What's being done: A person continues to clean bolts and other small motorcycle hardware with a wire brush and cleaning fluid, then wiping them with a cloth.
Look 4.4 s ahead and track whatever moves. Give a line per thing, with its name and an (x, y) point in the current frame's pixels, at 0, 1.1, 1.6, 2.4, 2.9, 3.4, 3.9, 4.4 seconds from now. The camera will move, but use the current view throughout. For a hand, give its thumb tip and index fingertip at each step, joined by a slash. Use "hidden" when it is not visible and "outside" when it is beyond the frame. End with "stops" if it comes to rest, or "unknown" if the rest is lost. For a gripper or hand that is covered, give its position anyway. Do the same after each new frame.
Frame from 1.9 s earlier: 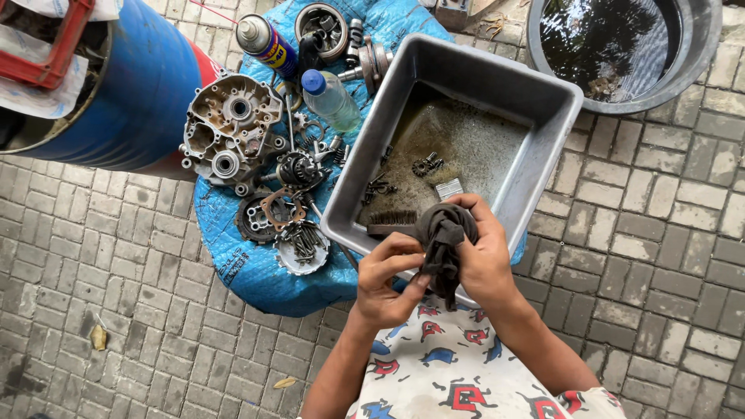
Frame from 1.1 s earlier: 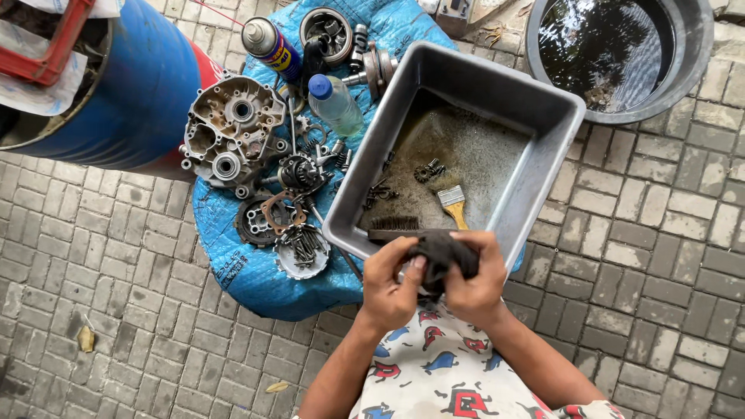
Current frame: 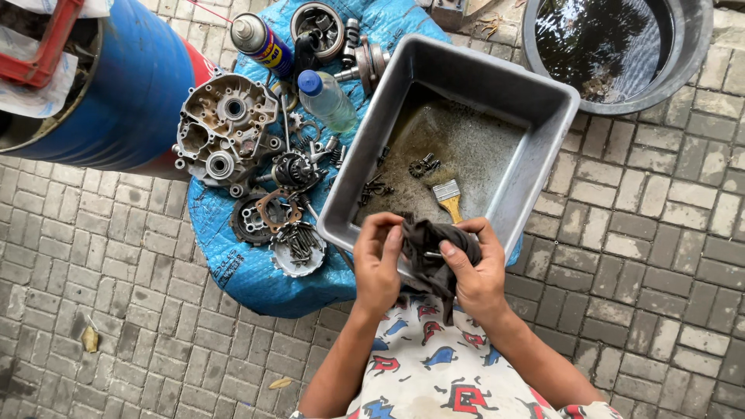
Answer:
dark grey cloth: (436, 251) (517, 203) stops
small steel bolt: (433, 254) (413, 246) (437, 261) (442, 267) (446, 266) (448, 274) (419, 268) (352, 297)
left hand: (395, 226)/(403, 221) (402, 245)/(414, 240) (430, 267)/(435, 257) (442, 273)/(446, 265) (438, 272)/(443, 265) (444, 279)/(451, 276) (418, 272)/(422, 271) (346, 300)/(350, 295)
right hand: (449, 241)/(456, 230) (510, 226)/(507, 204) (448, 267)/(440, 255) (444, 260)/(452, 271) (455, 264)/(454, 263) (449, 259)/(459, 266) (422, 260)/(425, 269) (357, 292)/(363, 296)

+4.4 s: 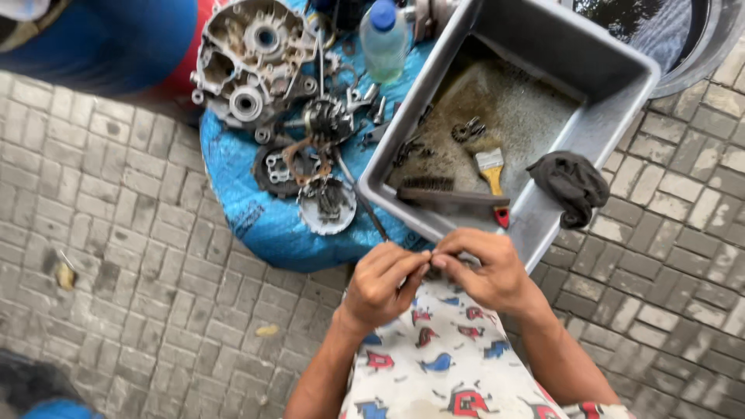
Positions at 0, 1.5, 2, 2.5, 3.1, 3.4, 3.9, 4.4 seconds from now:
wooden wire brush: (448, 194) (448, 194) (448, 194) (448, 194) (467, 197) (537, 103) (496, 89) (502, 119)
small steel bolt: hidden hidden hidden hidden hidden hidden (456, 157) (442, 147)
left hand: (427, 262)/(431, 258) (340, 198)/(345, 190) (445, 162)/(443, 161) (443, 150)/(439, 153) (441, 150)/(437, 155) (444, 153)/(443, 159) (459, 161)/(463, 162) (437, 155)/(445, 153)

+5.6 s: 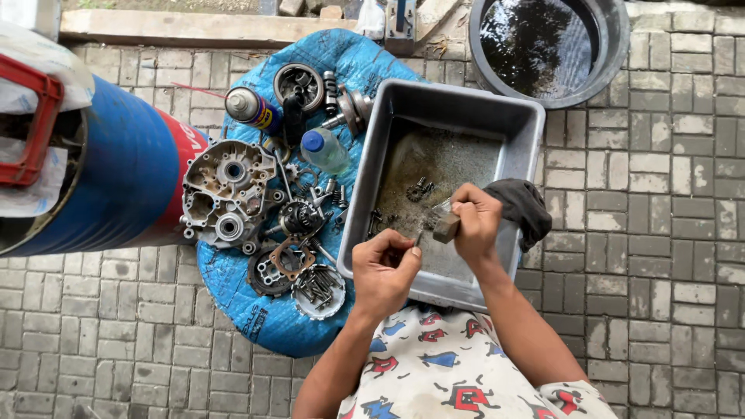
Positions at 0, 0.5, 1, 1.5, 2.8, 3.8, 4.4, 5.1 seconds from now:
wooden wire brush: (443, 222) (451, 255) (468, 245) (466, 242) (441, 340) (435, 336) (430, 324) (434, 321)
small steel bolt: (419, 239) (423, 249) (425, 243) (440, 265) (418, 284) (394, 305) (400, 297) hidden
left hand: (415, 246)/(414, 253) (426, 250)/(427, 254) (423, 254)/(423, 255) (438, 269)/(436, 272) (411, 276)/(421, 267) (398, 312)/(394, 284) (402, 303)/(403, 283) (408, 312)/(415, 304)
right hand: (456, 204)/(454, 214) (455, 222)/(449, 234) (473, 217)/(468, 228) (473, 217)/(465, 228) (421, 291)/(415, 290) (428, 287)/(432, 308) (424, 270)/(442, 292) (438, 277)/(449, 296)

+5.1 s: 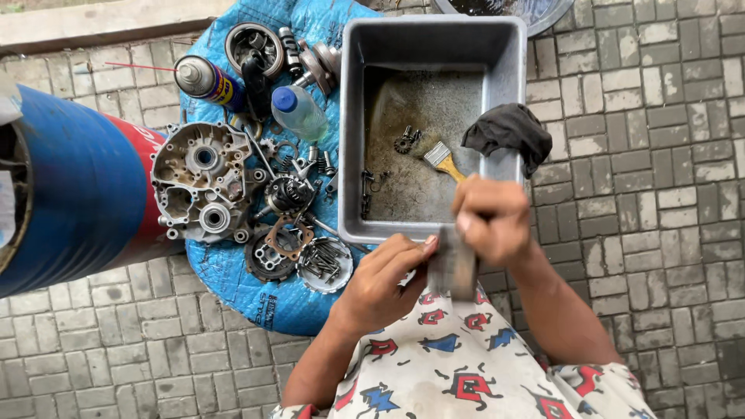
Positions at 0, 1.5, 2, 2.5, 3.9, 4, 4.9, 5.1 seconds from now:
wooden wire brush: (455, 264) (514, 177) (552, 140) (524, 194) (515, 210) (490, 220) (527, 206) (476, 193)
small steel bolt: hidden hidden (486, 182) (480, 208) (452, 216) (453, 217) (463, 222) (457, 225)
left hand: (429, 258)/(438, 247) (484, 195)/(483, 172) (491, 187)/(485, 158) (478, 208)/(481, 199) (445, 224)/(452, 221) (454, 223)/(463, 230) (462, 226)/(463, 223) (456, 231)/(462, 226)
right hand: (455, 215)/(468, 234) (505, 121)/(514, 139) (539, 92)/(552, 117) (512, 144)/(519, 169) (486, 166)/(494, 183) (464, 176)/(472, 191) (498, 163)/(508, 179) (468, 154)/(490, 165)

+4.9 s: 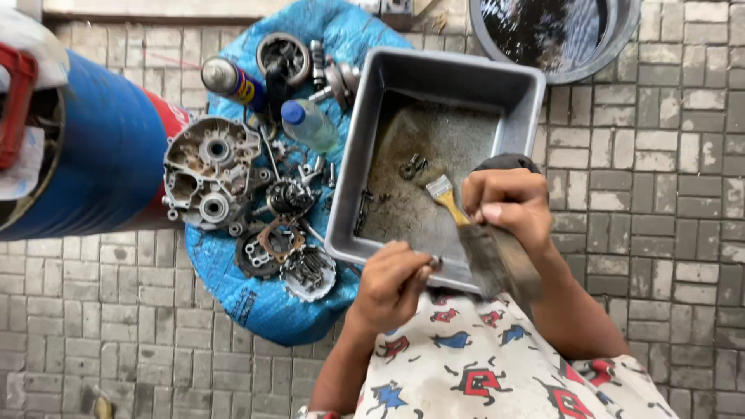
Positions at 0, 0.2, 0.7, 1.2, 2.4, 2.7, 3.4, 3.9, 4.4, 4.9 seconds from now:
wooden wire brush: (498, 261) (458, 235) (448, 253) (457, 230) (482, 242) (494, 223) (489, 242) (479, 244) (457, 241) (449, 232)
small steel bolt: (434, 262) (426, 265) (415, 248) (410, 244) (425, 249) (418, 244) (383, 251) (382, 239) (414, 222) (418, 236)
left hand: (432, 267)/(436, 264) (422, 271)/(432, 267) (411, 253)/(423, 247) (403, 251)/(412, 249) (422, 250)/(432, 248) (422, 246)/(422, 238) (395, 247)/(388, 255) (387, 237)/(382, 237) (410, 232)/(418, 227) (413, 240)/(428, 244)
right hand: (476, 213)/(487, 229) (455, 195)/(477, 210) (424, 209)/(449, 224) (439, 190)/(457, 208) (457, 203)/(472, 220) (484, 180)/(489, 205) (478, 203)/(482, 224) (463, 202)/(471, 223) (457, 189)/(467, 213) (464, 187)/(463, 208)

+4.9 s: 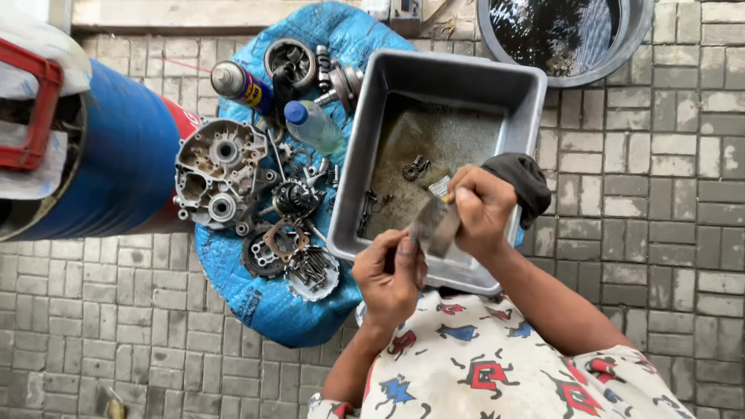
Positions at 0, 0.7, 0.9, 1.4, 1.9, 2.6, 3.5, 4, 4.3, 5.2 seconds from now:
dark grey cloth: (520, 183) (520, 183) (520, 183) (520, 183) (520, 183) (520, 183) (502, 188) (424, 244) (458, 266) (507, 222)
wooden wire brush: (436, 225) (417, 199) (401, 218) (431, 189) (417, 201) (382, 234) (392, 242) stops
small steel bolt: (411, 233) (404, 235) (402, 233) (398, 226) (413, 225) (316, 275) (389, 225) hidden hidden (453, 254)
left hand: (406, 237)/(421, 241) (396, 244)/(407, 243) (408, 227)/(414, 239) (392, 235)/(402, 229) (403, 233)/(413, 225) (317, 276)/(315, 271) (381, 221)/(389, 215) (412, 233)/(420, 239) (458, 284)/(453, 273) (442, 263)/(448, 250)
right hand: (457, 185)/(456, 207) (457, 181)/(458, 199) (453, 203)/(450, 220) (470, 176)/(465, 196) (452, 187)/(444, 205) (427, 202)/(437, 214) (503, 192)/(503, 179) (430, 250)/(424, 226) (475, 232)/(463, 244) (522, 194)/(497, 191)

